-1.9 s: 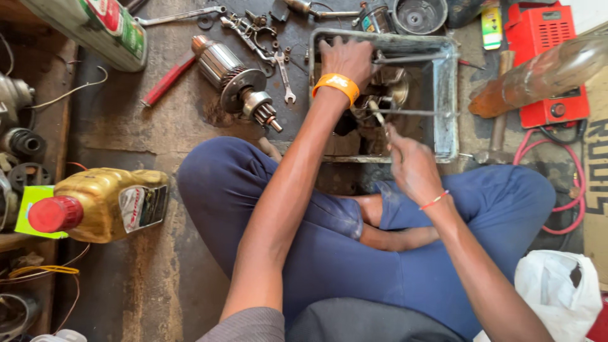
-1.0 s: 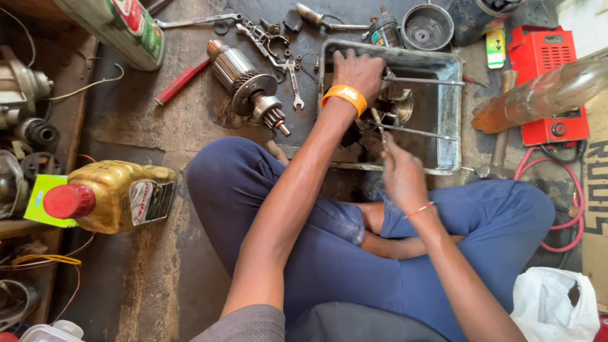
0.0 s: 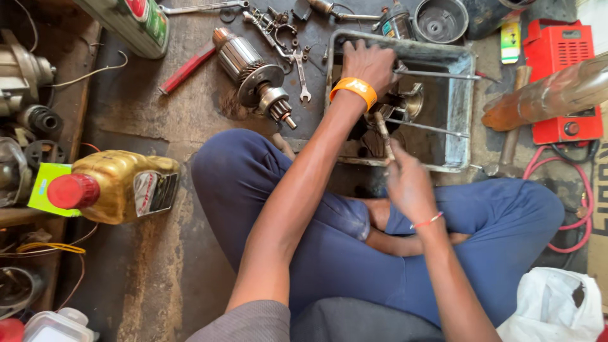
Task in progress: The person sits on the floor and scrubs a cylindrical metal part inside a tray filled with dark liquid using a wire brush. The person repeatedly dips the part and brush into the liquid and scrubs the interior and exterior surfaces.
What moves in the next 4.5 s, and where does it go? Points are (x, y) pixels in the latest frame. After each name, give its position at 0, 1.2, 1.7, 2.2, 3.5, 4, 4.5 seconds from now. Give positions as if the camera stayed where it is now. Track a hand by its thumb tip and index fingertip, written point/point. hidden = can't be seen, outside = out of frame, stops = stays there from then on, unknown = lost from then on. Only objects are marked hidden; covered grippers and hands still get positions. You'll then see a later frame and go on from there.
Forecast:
metal starter motor housing with two long bolts: (394, 99) (395, 99) (395, 102) (399, 93) (400, 93) (402, 79) (388, 90)
small wire brush: (384, 133) (390, 135) (389, 136) (379, 131) (388, 130) (410, 148) (428, 129)
left hand: (399, 78)/(384, 67) (396, 77)/(382, 67) (397, 79)/(382, 68) (392, 73)/(384, 68) (397, 81)/(383, 69) (386, 65)/(388, 45) (360, 100)/(375, 52)
right hand: (387, 167)/(388, 144) (403, 160)/(398, 146) (403, 156)/(397, 146) (382, 155)/(382, 134) (400, 155)/(399, 152) (417, 169)/(409, 164) (435, 150)/(422, 146)

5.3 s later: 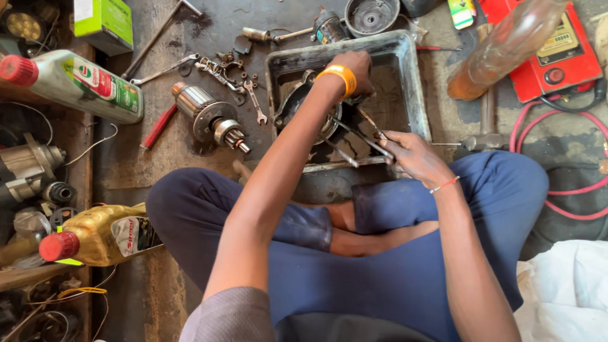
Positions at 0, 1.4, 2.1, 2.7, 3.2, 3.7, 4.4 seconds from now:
metal starter motor housing with two long bolts: (318, 106) (319, 112) (322, 98) (327, 96) (336, 94) (340, 101) (343, 101)
small wire brush: (374, 127) (387, 125) (337, 120) (351, 114) (370, 118) (372, 96) (359, 121)
left hand: (372, 88)/(365, 71) (334, 82)/(316, 62) (326, 65)/(307, 47) (333, 67)/(319, 45) (341, 66)/(326, 45) (344, 70)/(328, 48) (346, 74)/(331, 53)
right hand: (384, 144)/(377, 147) (399, 132)/(398, 124) (360, 131)/(338, 114) (354, 126)/(347, 118) (378, 128)/(366, 116) (387, 112)/(376, 97) (373, 131)/(364, 127)

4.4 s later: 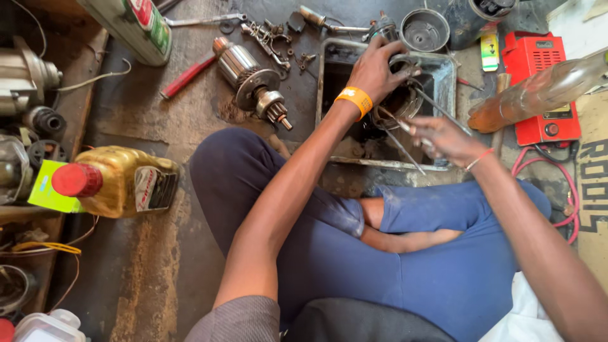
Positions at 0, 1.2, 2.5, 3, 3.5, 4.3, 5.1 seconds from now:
metal starter motor housing with two long bolts: (399, 98) (387, 104) (394, 95) (395, 89) (395, 90) (398, 92) (402, 89)
small wire brush: (399, 123) (437, 129) (405, 116) (416, 113) (419, 101) (416, 107) (398, 111)
left hand: (413, 73)/(404, 49) (374, 120)/(351, 100) (384, 97)/(356, 91) (385, 94)/(356, 91) (386, 93)/(358, 86) (388, 92)/(361, 86) (391, 90)/(370, 89)
right hand: (412, 135)/(401, 129) (443, 144)/(440, 134) (410, 123)/(412, 122) (421, 133)/(423, 127) (428, 118)/(426, 114) (429, 112)/(423, 104) (406, 116)/(405, 106)

